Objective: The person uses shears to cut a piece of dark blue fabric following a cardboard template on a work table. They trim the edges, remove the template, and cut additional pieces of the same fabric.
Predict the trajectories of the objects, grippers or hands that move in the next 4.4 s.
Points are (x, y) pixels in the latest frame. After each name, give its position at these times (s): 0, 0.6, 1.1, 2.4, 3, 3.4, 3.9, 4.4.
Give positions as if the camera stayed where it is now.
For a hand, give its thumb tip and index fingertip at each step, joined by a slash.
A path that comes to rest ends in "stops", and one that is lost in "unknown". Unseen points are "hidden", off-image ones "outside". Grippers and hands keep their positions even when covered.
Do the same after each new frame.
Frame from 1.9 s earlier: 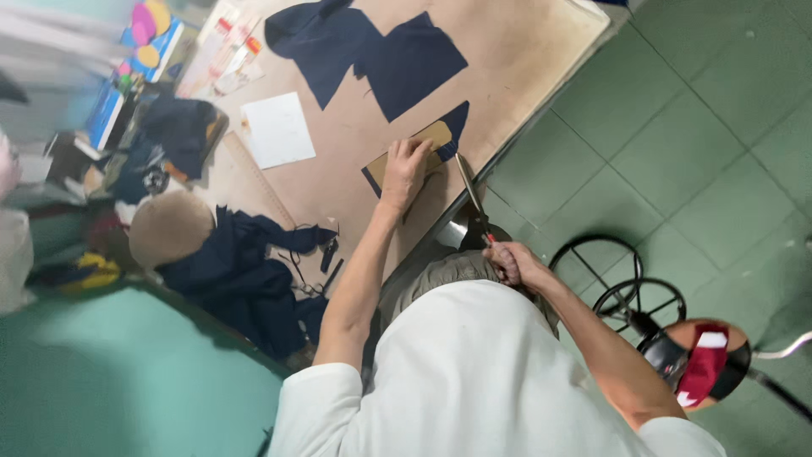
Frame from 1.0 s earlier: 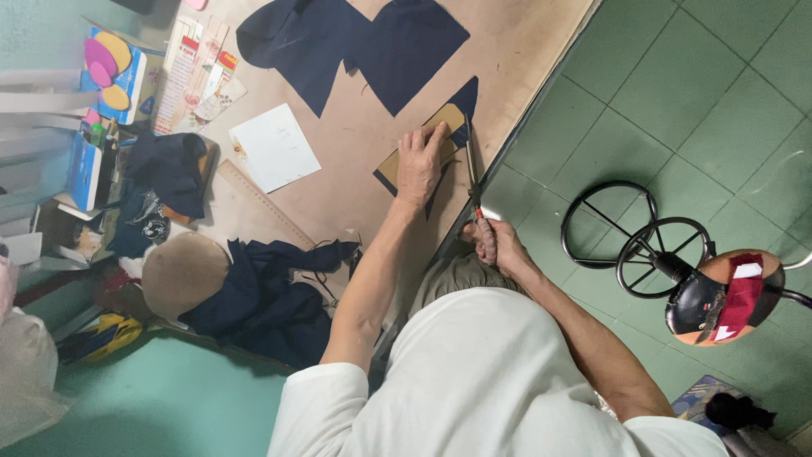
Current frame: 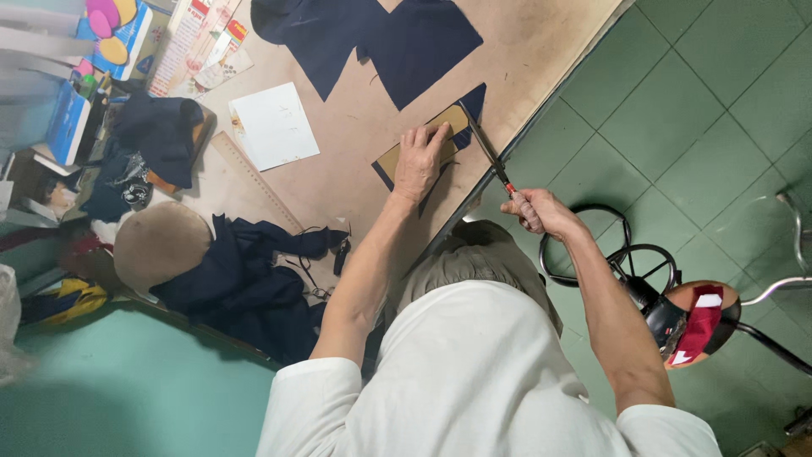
large tailor's shears: (497, 166) (515, 158) (538, 121) outside outside outside outside outside
triangular dark blue fabric scrap: (475, 100) (475, 100) (475, 100) (440, 188) (329, 295) hidden hidden hidden
left hand: (438, 140)/(446, 126) (437, 143)/(447, 127) (443, 141)/(453, 124) (434, 197)/(435, 198) (326, 301)/(322, 297) (380, 185)/(374, 179) (398, 109)/(386, 110) (393, 105)/(390, 111)
right hand: (511, 193)/(504, 207) (537, 180)/(536, 194) (563, 129)/(568, 144) (516, 18)/(525, 11) outside outside (480, 39)/(487, 35) (485, 73)/(482, 64)

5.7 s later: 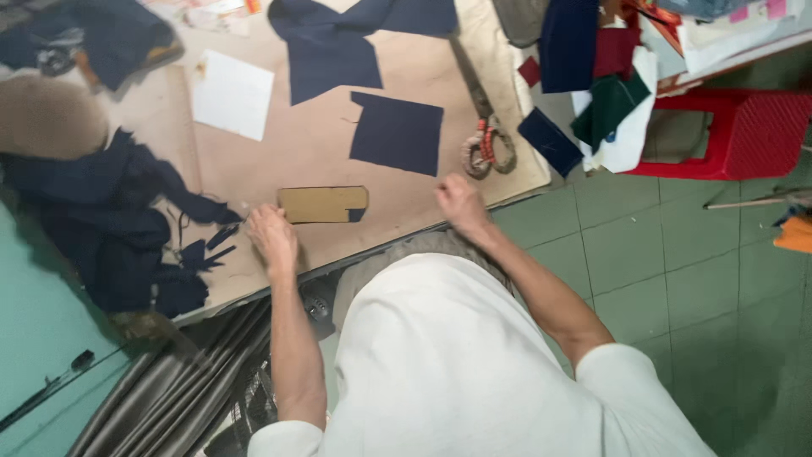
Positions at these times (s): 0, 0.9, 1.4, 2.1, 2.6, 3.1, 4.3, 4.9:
large tailor's shears: (482, 108) (483, 98) (498, 143) (448, 216) (443, 210) (440, 199) (383, 233) (377, 232)
tan cardboard template on dark blue fabric backing: (322, 204) (289, 211) stops
squarish dark blue fabric piece: (397, 135) (397, 135) (391, 147) (388, 148) stops
left hand: (279, 208)/(276, 212) (417, 163)/(410, 159) (353, 173)/(352, 183) (403, 162)/(395, 140) (403, 165)/(394, 141) (402, 165)/(392, 140) (350, 193)/(354, 195) (352, 195)/(357, 196)
right hand: (438, 187)/(439, 184) (489, 146)/(497, 130) (500, 177)/(511, 181) (454, 246)/(460, 257) (436, 246)/(447, 255) (439, 233)/(446, 242) (391, 261)/(396, 275) (388, 260)/(390, 273)

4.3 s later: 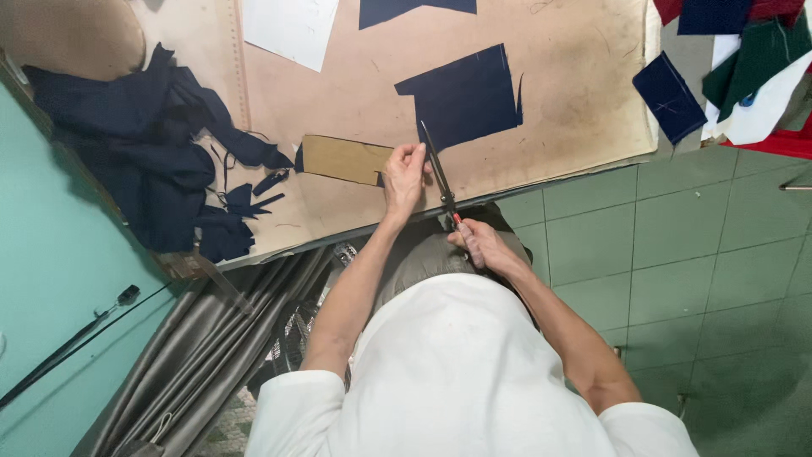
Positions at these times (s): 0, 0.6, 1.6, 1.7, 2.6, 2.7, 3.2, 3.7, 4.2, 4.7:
large tailor's shears: (447, 194) (444, 194) (443, 190) (441, 183) (430, 160) (430, 162) (560, 120) (610, 103) (606, 100) (598, 73)
thin dark blue fabric sliver: (519, 102) (519, 102) (519, 102) (519, 102) (519, 102) (519, 102) (519, 102) (519, 102) (511, 129) (317, 203)
notched dark blue fabric scrap: hidden hidden hidden hidden (398, 92) (400, 119) (397, 98) hidden hidden hidden
left hand: (420, 147)/(422, 149) (421, 148)/(426, 150) (418, 152)/(423, 153) (417, 151)/(422, 152) (413, 152)/(418, 153) (402, 144)/(405, 143) (395, 98)/(396, 98) (367, 149)/(364, 137) (488, 131)/(487, 137) (405, 110)/(393, 98)
right hand: (451, 226)/(454, 241) (451, 225)/(451, 240) (447, 221)/(450, 235) (442, 217)/(448, 228) (430, 196)/(441, 207) (435, 195)/(444, 208) (555, 168)/(567, 177) (616, 149)/(619, 153) (610, 143)/(617, 142) (616, 118)/(619, 122)

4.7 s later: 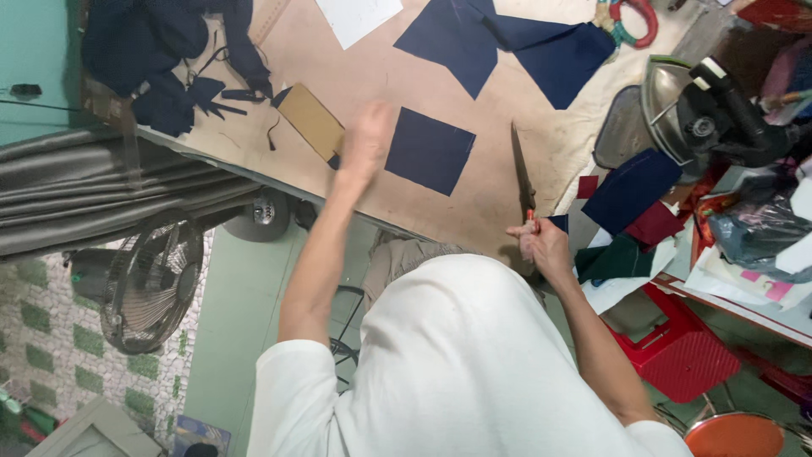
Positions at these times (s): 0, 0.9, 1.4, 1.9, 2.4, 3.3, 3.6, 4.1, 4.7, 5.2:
large tailor's shears: (527, 197) (530, 224) (530, 224) (530, 224) (530, 224) (530, 224) (530, 224) (530, 224) (530, 224) (536, 193)
squarish dark blue fabric piece: (430, 151) (466, 85) (576, 31) (543, 55) (493, 112) (623, 27) (594, 8) (490, 194) (449, 169) (447, 167)
left hand: (389, 122)/(387, 107) (430, 70)/(436, 58) outside outside (600, 76)/(614, 41) outside outside (448, 198)/(450, 196) (412, 154)/(408, 149) (433, 205)/(431, 192)
right hand: (520, 236)/(520, 240) (529, 102)/(531, 90) (779, 47)/(766, 35) (575, 133)/(574, 125) (534, 172)/(568, 113) outside outside (523, 184)/(524, 187) (489, 140)/(486, 131) (531, 235)/(547, 218)

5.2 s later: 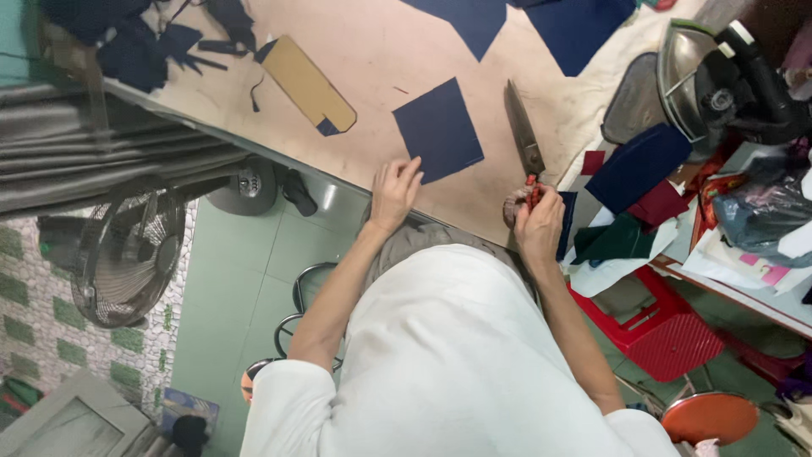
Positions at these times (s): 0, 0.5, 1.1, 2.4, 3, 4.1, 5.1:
large tailor's shears: (530, 160) (531, 192) (474, 218) (472, 217) (471, 217) (460, 187) (450, 166)
right hand: (522, 206)/(539, 189) (526, 229)/(528, 232) (486, 241)/(482, 255) (479, 241)/(473, 252) (478, 246)/(474, 256) (470, 213)/(465, 226) (459, 195)/(456, 210)

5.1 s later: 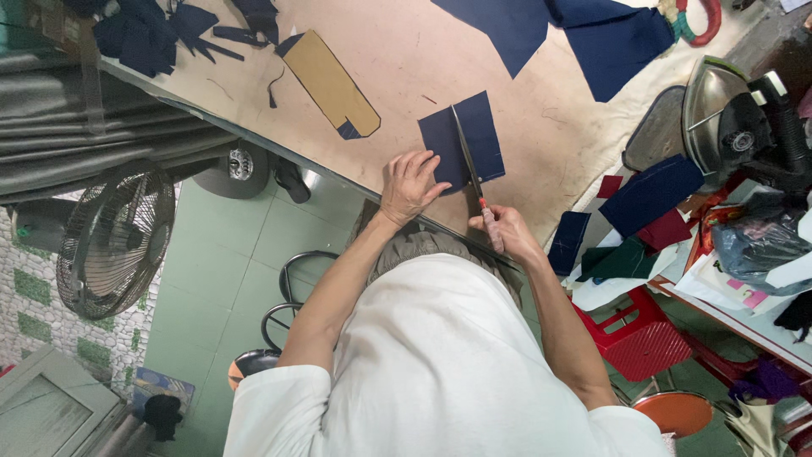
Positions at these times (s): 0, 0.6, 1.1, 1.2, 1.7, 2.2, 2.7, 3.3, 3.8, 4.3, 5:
large tailor's shears: (477, 185) (492, 235) (469, 244) (467, 240) (463, 239) (462, 238) (462, 236) (456, 219) (450, 203) (448, 195) (446, 194)
left hand: (450, 186)/(440, 157) (441, 180)/(436, 159) (434, 194)/(435, 193) (441, 191)/(442, 191) (442, 191)/(444, 192) (443, 190)/(445, 193) (443, 189)/(445, 193) (441, 190)/(443, 192) (440, 191)/(441, 195) stops
right hand: (478, 210)/(472, 224) (499, 262)/(497, 275) (473, 263)/(473, 279) (469, 262)/(469, 276) (466, 261)/(463, 274) (464, 262)/(461, 276) (467, 261)/(465, 276) (464, 244)/(456, 258) (457, 232)/(450, 244) (442, 224)/(451, 233) (454, 222)/(455, 236)

